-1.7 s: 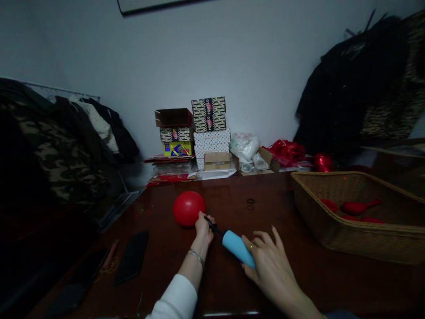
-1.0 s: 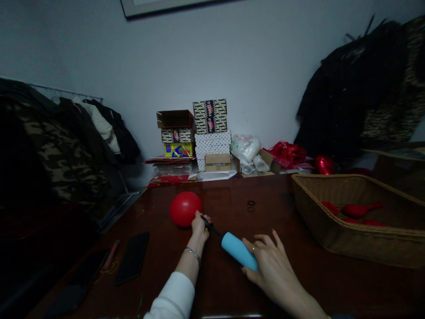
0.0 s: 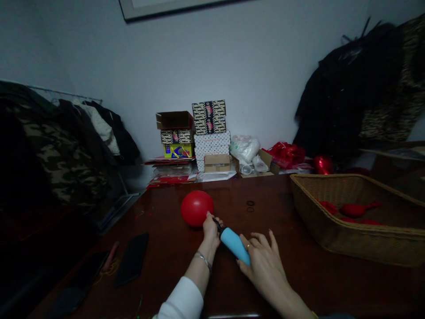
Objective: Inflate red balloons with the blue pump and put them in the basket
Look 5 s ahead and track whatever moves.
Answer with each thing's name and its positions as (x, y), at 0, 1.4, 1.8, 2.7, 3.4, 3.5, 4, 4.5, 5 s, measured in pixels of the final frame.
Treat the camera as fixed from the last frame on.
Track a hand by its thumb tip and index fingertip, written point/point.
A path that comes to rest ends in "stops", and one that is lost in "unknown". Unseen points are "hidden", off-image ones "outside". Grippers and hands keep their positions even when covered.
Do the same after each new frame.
inflated red balloon: (197, 208) (196, 210) (191, 209) (198, 208) (185, 207) (185, 206) (200, 209) (195, 205) (189, 203)
blue balloon pump: (234, 244) (232, 246) (232, 249) (232, 244) (241, 249) (243, 249) (235, 244) (234, 245) (242, 246)
left hand: (209, 211)/(213, 217) (209, 213)/(212, 221) (204, 213)/(207, 218) (209, 212)/(212, 218) (196, 206)/(199, 210) (196, 206)/(198, 209) (210, 211)/(214, 217) (204, 206)/(206, 212) (199, 203)/(203, 207)
right hand: (244, 258)/(240, 237) (242, 260)/(239, 239) (242, 266)/(239, 241) (242, 258)/(239, 236) (255, 270)/(247, 242) (256, 269)/(249, 242) (245, 258)/(241, 237) (244, 262)/(241, 239) (254, 262)/(247, 238)

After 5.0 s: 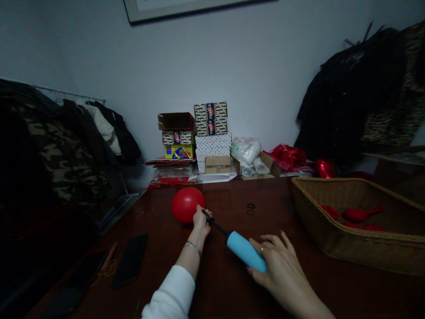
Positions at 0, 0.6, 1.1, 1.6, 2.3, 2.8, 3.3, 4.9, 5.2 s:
inflated red balloon: (189, 205) (192, 210) (186, 206) (199, 209) (183, 209) (190, 206) (196, 210) (190, 211) (184, 210)
blue balloon pump: (242, 249) (230, 247) (244, 252) (232, 248) (244, 252) (237, 249) (234, 247) (226, 253) (236, 257)
left hand: (200, 205)/(203, 209) (207, 211)/(210, 217) (198, 205)/(200, 210) (210, 213)/(213, 220) (197, 208)/(200, 211) (202, 207)/(205, 213) (208, 212)/(212, 217) (206, 217)/(208, 225) (200, 213)/(202, 218)
right hand: (254, 266)/(248, 242) (240, 264)/(239, 241) (258, 273)/(250, 247) (242, 263)/(240, 241) (256, 273)/(248, 246) (250, 269)/(245, 243) (245, 262)/(242, 239) (234, 267)/(234, 245) (245, 278)/(242, 251)

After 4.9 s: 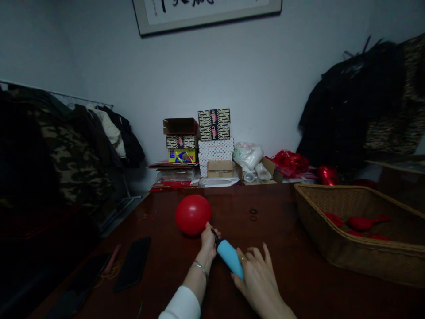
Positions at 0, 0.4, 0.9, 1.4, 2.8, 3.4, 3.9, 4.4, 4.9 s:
blue balloon pump: (230, 258) (240, 262) (236, 259) (233, 260) (240, 263) (235, 258) (236, 262) (244, 265) (236, 261)
left hand: (209, 222)/(211, 229) (204, 217)/(206, 222) (211, 222)/(213, 228) (208, 222)/(210, 228) (203, 214)/(205, 219) (212, 220)/(215, 228) (209, 221)/(211, 227) (207, 221)/(209, 227) (212, 228)/(212, 231)
right hand: (238, 273)/(237, 250) (249, 284)/(246, 256) (246, 275)/(243, 251) (242, 279)/(241, 254) (249, 284)/(246, 258) (244, 274)/(242, 251) (244, 280)/(242, 255) (255, 282)/(249, 258) (246, 279)/(243, 258)

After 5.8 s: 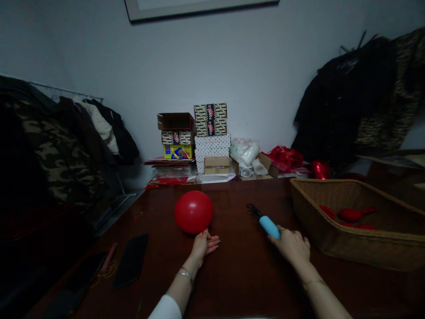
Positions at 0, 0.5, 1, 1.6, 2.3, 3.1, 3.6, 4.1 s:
inflated red balloon: (193, 212) (194, 218) (197, 217) (204, 218) (212, 219) (200, 226) (212, 227) (232, 239)
blue balloon pump: (271, 229) (277, 230) (278, 236) stops
black elastic band: (251, 212) (251, 212) (251, 212) (240, 225) (218, 250) (216, 250) (226, 253) (219, 249)
left hand: (207, 229)/(208, 237) (206, 237)/(204, 249) (206, 238)/(204, 251) (209, 239)/(209, 254) (216, 249)/(221, 258) (217, 248)/(220, 258) (220, 255)/(224, 265) (215, 259)/(209, 272)
right hand: (273, 236)/(278, 230) (276, 235)/(283, 229) (250, 223)/(251, 215) (243, 216)/(244, 210) (220, 249)/(218, 251) (223, 250)/(219, 243) (222, 246)/(228, 220) (219, 262)/(213, 243)

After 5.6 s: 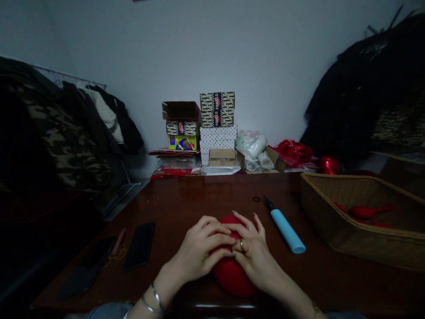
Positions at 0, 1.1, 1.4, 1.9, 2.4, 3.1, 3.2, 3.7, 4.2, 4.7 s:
inflated red balloon: (235, 255) (236, 256) (234, 257) (230, 266) (231, 265) (236, 261) (235, 260) (237, 260) (240, 259) (237, 255)
black elastic band: hidden hidden hidden (222, 237) (221, 232) (231, 237) (229, 235) (237, 239) (244, 227) (236, 246)
left hand: (228, 251)/(235, 244) (235, 263)/(235, 259) (222, 249)/(217, 256) (207, 232)/(209, 248) (230, 237)/(226, 216) (229, 241)/(233, 247) (230, 244)/(234, 251) (227, 239)/(230, 243) (234, 239)/(241, 238) (234, 236)/(237, 233)
right hand: (233, 250)/(232, 261) (231, 256)/(229, 265) (227, 255)/(226, 262) (231, 238)/(232, 249) (233, 239)/(226, 238) (241, 237)/(235, 214) (243, 238)/(237, 212) (250, 237)/(242, 238) (250, 233)/(243, 219) (228, 242)/(226, 229)

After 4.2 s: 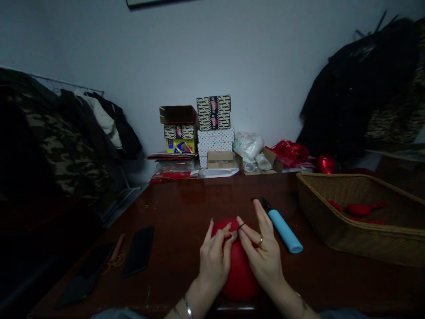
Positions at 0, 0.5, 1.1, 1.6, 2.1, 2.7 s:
inflated red balloon: (236, 260) (233, 256) (231, 250) (228, 253) (226, 255) (230, 253)
black elastic band: (239, 228) (232, 247) hidden hidden hidden (223, 236)
left hand: (230, 240)/(237, 239) (230, 237)/(233, 234) (228, 250)/(235, 249) (220, 251)/(222, 255) (220, 239)/(215, 248) (230, 240)/(226, 224)
right hand: (245, 234)/(238, 220) (225, 243)/(222, 230) (223, 249)/(219, 250) (225, 251)/(222, 252) (228, 241)/(225, 241) (234, 236)/(227, 243)

